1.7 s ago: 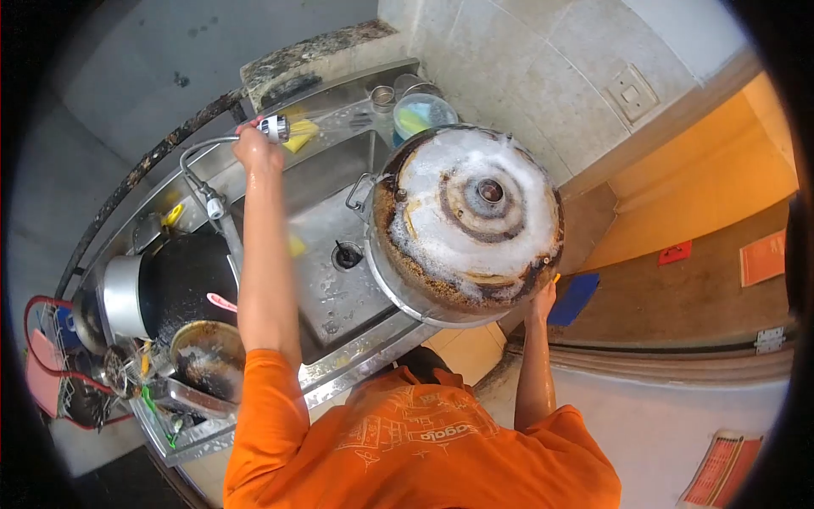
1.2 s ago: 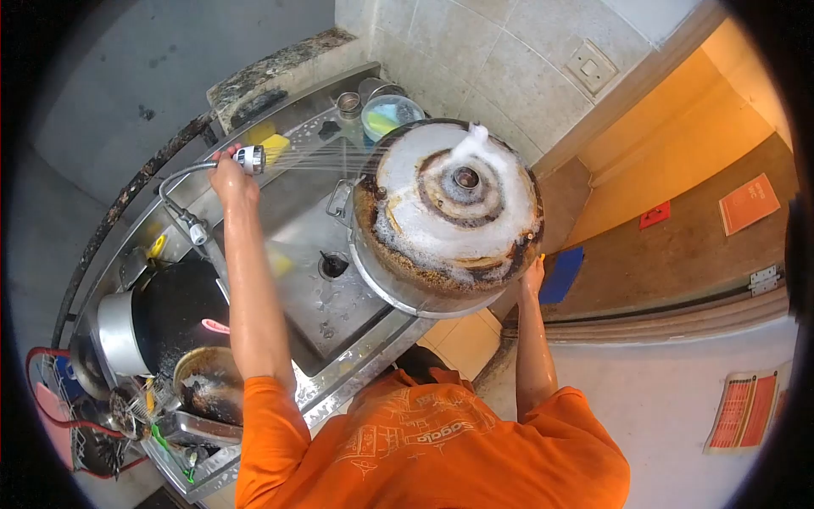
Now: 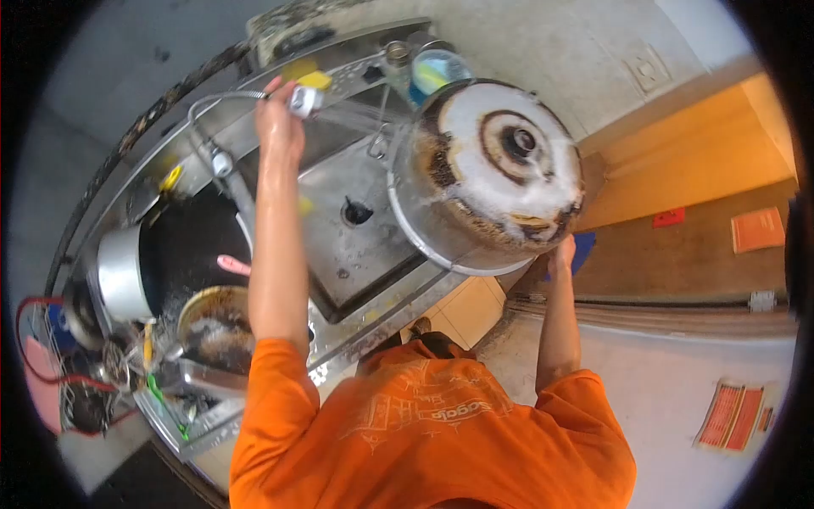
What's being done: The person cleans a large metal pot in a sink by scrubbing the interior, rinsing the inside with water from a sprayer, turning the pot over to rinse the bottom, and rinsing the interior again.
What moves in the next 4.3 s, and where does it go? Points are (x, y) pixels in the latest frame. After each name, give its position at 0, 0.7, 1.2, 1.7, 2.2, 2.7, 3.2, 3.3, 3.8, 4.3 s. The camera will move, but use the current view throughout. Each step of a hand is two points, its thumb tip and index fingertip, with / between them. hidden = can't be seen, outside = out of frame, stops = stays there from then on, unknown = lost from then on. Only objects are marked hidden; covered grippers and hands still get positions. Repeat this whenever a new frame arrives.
large metal pot: (486, 177) (477, 177) (478, 176) (460, 180) (370, 160) (351, 172) (350, 189) (352, 193) (330, 192) (329, 222)
white faucet sprayer with flexible hose: (303, 101) (276, 118) (276, 118) (276, 118) (276, 118) (276, 118) (276, 118) (276, 118) (276, 118) (267, 196)
left hand: (290, 88)/(280, 81) (398, 142)/(373, 143) (399, 133)/(386, 137) (357, 166)/(352, 190) (302, 267)/(315, 252) (307, 263)/(312, 254) (319, 278)/(327, 275) (319, 273)/(327, 271) (310, 235)/(303, 250) (311, 217)/(288, 232)
right hand: (566, 226)/(556, 225) (570, 192)/(559, 196) (567, 184)/(556, 192) (547, 149)/(536, 157) (410, 70)/(412, 85) (366, 112)/(375, 117) (369, 129)/(377, 136) (372, 135)/(379, 142) (350, 121)/(349, 125) (261, 190)/(267, 175)

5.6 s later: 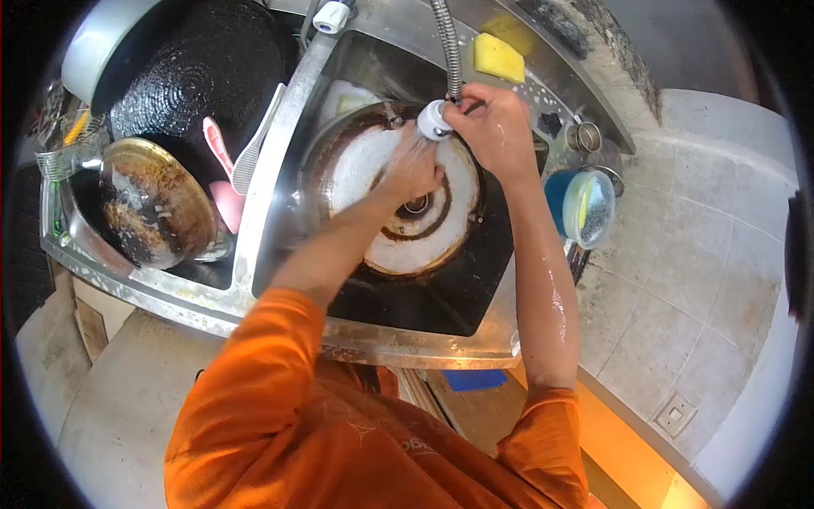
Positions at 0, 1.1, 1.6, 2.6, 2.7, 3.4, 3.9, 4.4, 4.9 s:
large metal pot: (394, 191) (398, 191) (440, 197) (445, 217) (449, 228) (563, 375) (525, 447) (456, 484) (480, 436)
white faucet sprayer with flexible hose: (436, 120) (509, 105) (471, 90) stops
left hand: (438, 162)/(435, 126) (295, 171)/(307, 177) (308, 184)/(320, 186) (312, 184)/(328, 182) (312, 185)/(330, 183) (397, 190)/(400, 187) (417, 169)/(422, 175) (345, 151)/(364, 164) (401, 183)/(395, 176)
right hand: (447, 113)/(459, 107) (501, 84)/(504, 85) (497, 148)/(494, 149) (528, 168)/(524, 169) (550, 177)/(543, 175) (749, 275)/(737, 275) (692, 501)/(679, 496) outside (616, 502)/(627, 498)

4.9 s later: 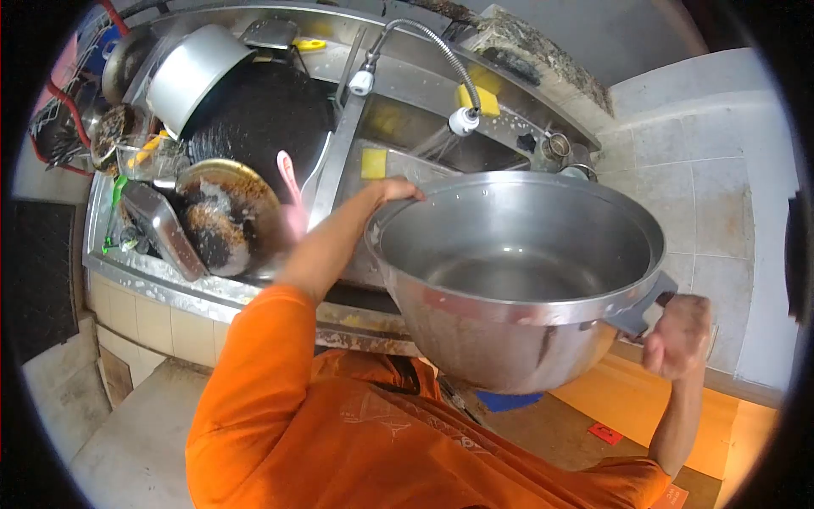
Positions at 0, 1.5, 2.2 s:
large metal pot: (515, 277) (442, 219) (414, 216)
white faucet sprayer with flexible hose: (464, 121) (464, 121) (481, 124)
left hand: (427, 193)/(420, 194) (356, 171)/(319, 174) (338, 169)/(341, 149)
right hand: (651, 336)/(662, 338) (529, 260)/(527, 253) (454, 98)/(484, 111)

